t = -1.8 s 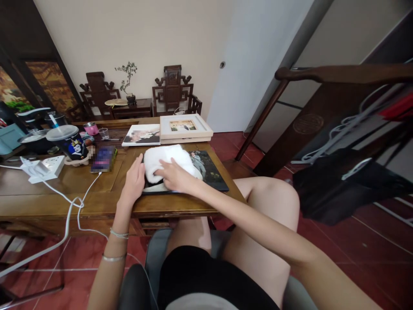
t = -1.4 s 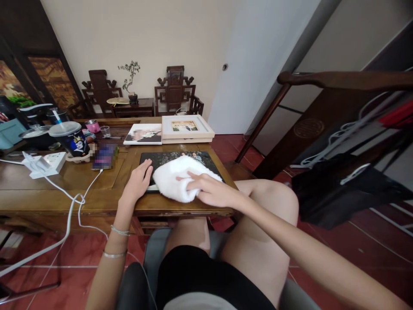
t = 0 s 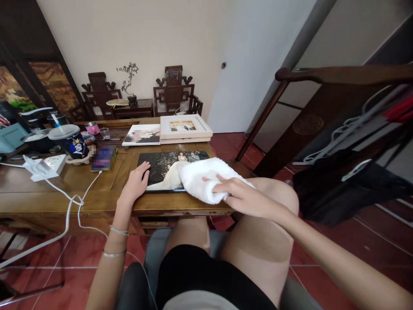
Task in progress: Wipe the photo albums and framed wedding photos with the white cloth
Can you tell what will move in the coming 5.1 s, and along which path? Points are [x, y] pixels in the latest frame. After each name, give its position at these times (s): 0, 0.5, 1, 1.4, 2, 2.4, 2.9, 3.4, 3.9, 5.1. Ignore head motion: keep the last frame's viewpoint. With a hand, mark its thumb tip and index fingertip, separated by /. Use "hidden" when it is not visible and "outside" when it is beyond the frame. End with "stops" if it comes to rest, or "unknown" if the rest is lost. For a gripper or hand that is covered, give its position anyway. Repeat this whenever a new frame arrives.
white fluffy cloth: [208, 180] [196, 147] [208, 178] [202, 163] [208, 169] [208, 174] [196, 152] [194, 176] [185, 153] [176, 176]
right hand: [229, 197]/[214, 202] [202, 157]/[191, 158] [229, 192]/[214, 196] [221, 175]/[215, 179] [223, 184]/[210, 188] [228, 190]/[216, 194] [197, 164]/[185, 164] [209, 193]/[192, 197] [185, 165]/[174, 162] [182, 193]/[168, 195]

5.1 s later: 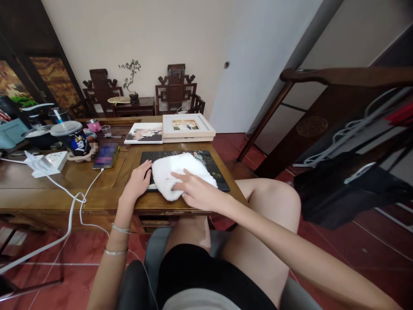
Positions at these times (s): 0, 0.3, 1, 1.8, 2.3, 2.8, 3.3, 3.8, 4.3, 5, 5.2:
white fluffy cloth: [179, 175] [180, 159] [190, 181] [167, 179] [186, 154] [166, 149] [211, 170] [199, 153] [208, 163] [201, 148] [209, 165]
left hand: [150, 170]/[157, 164] [151, 170]/[155, 164] [150, 170]/[155, 165] [145, 161]/[148, 152] [153, 169]/[156, 163] stops
right hand: [185, 191]/[171, 193] [183, 171]/[169, 171] [200, 201]/[183, 201] [176, 200]/[159, 203] [184, 162]/[172, 161] [170, 155]/[160, 155] [226, 187]/[216, 193] [210, 163]/[201, 165] [218, 179]/[205, 181] [206, 160]/[194, 161] [216, 182]/[200, 181]

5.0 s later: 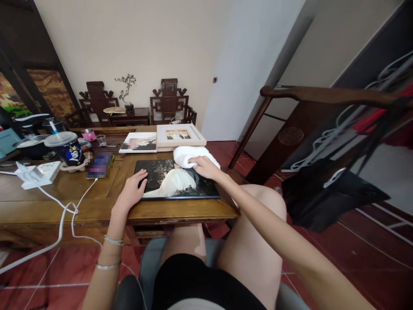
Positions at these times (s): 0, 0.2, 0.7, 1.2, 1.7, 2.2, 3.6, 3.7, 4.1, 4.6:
white fluffy cloth: [193, 158] [201, 174] [196, 167] [189, 177] [180, 163] [180, 187] [184, 167] [170, 171] [178, 184] [155, 159]
right hand: [198, 169]/[187, 170] [208, 190]/[193, 189] [203, 181]/[190, 182] [193, 193]/[179, 191] [182, 175]/[169, 173] [185, 206]/[170, 205] [175, 178]/[167, 174] [166, 185]/[156, 182] [189, 201]/[175, 206] [155, 164]/[146, 165]

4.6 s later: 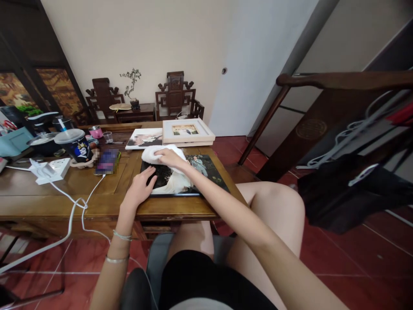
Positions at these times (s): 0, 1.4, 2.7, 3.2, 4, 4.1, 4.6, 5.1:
white fluffy cloth: [160, 155] [196, 153] [201, 155] [207, 180] [192, 186] [190, 181] [184, 156] [190, 177]
right hand: [161, 160]/[151, 162] [202, 163]/[195, 165] [204, 167]/[192, 168] [225, 199]/[214, 205] [200, 207]/[185, 209] [197, 199]/[183, 202] [176, 167]/[169, 164] [190, 195]/[179, 193]

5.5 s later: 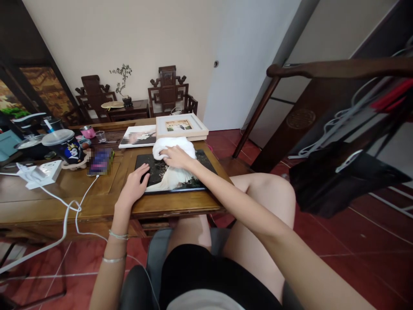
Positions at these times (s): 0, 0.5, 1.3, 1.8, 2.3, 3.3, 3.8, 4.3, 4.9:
white fluffy cloth: [172, 149] [187, 178] [167, 183] [178, 153] [166, 151] [196, 150] [202, 159] [199, 163] [201, 172]
left hand: [149, 174]/[152, 168] [149, 175]/[152, 168] [139, 165]/[144, 157] [151, 174]/[153, 169] stops
right hand: [166, 158]/[160, 156] [196, 196]/[188, 202] [173, 203]/[163, 206] [173, 160]/[168, 163] [165, 157]/[160, 159] [199, 162]/[199, 166] [203, 171]/[200, 176] [204, 175]/[203, 181] [206, 188]/[201, 196]

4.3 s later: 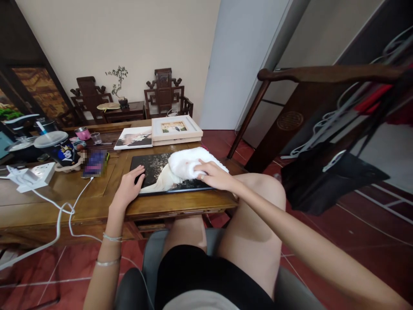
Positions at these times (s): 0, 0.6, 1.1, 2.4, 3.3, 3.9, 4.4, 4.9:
white fluffy cloth: [193, 164] [194, 173] [187, 154] [185, 155] [189, 152] [192, 157] [196, 162] [190, 167]
right hand: [198, 176]/[196, 182] [199, 189]/[195, 196] [188, 166]/[186, 170] [182, 167]/[177, 171] [187, 165]/[182, 168] [197, 168]/[198, 172] [199, 174]/[197, 179] [197, 180]/[198, 185]

